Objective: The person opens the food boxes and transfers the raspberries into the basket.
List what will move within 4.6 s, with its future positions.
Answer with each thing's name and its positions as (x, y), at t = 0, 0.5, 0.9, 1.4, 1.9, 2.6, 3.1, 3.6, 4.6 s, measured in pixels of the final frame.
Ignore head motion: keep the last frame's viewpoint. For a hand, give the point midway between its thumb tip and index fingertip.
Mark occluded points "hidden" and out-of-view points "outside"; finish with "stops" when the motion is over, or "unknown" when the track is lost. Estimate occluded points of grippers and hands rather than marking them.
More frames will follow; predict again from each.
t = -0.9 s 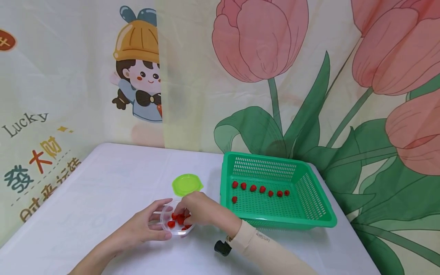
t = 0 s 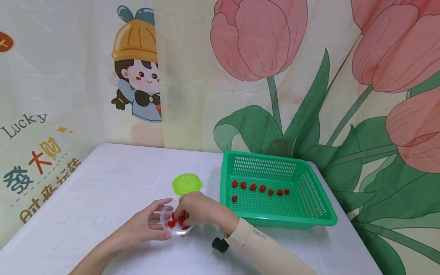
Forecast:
red raspberry: (181, 222) (181, 222) (181, 222) (181, 223) (181, 224) (182, 217) (214, 188) (240, 183) (245, 195)
right hand: (170, 220) (170, 220) (170, 221) (170, 221) (170, 222) (172, 216) (202, 188) (227, 182) (232, 195)

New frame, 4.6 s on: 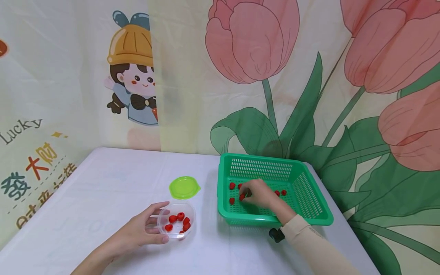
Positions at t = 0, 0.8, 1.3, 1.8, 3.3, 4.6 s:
right hand: (229, 196) (229, 199) (214, 191) (194, 198) (166, 219) (161, 225)

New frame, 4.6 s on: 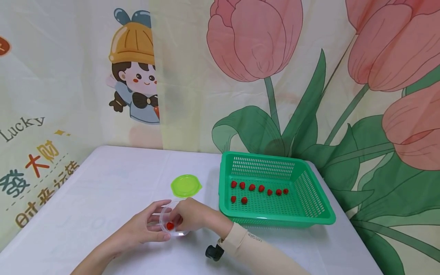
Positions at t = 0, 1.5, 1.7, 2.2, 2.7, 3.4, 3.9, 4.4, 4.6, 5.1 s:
red raspberry: (170, 226) (171, 227) (174, 227) (196, 205) (226, 186) (249, 191) (251, 197) (251, 199) stops
right hand: (162, 224) (161, 228) (164, 225) (186, 204) (214, 187) (236, 190) (238, 194) (239, 197) stops

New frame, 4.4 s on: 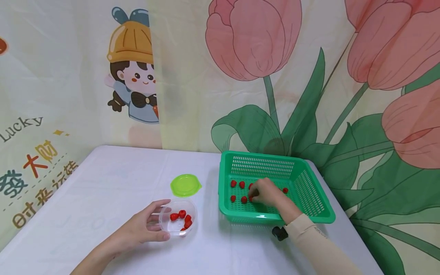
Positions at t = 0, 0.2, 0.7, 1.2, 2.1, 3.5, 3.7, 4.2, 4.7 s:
right hand: (239, 196) (239, 197) (239, 197) (227, 187) (183, 205) (175, 218) (173, 217) (170, 222) (170, 227)

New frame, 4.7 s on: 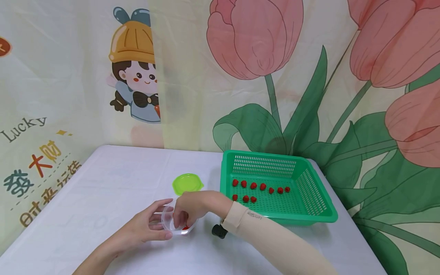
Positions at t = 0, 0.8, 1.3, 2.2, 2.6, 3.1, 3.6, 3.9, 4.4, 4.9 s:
red raspberry: (185, 228) (183, 228) (183, 227) (187, 217) (210, 203) (238, 193) (261, 193) (262, 194) (262, 198) (261, 199)
right hand: (173, 225) (173, 230) (173, 229) (177, 217) (199, 204) (226, 194) (246, 192) (249, 194) stops

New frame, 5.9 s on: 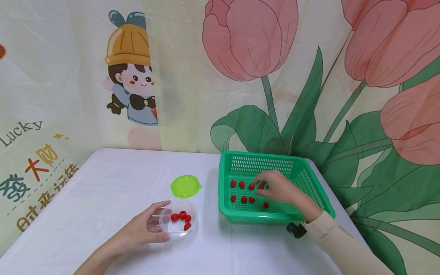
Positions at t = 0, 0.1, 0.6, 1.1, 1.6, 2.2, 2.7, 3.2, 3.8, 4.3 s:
right hand: (241, 189) (236, 188) (202, 192) (178, 206) (173, 214) (172, 221) (173, 224) (173, 226) stops

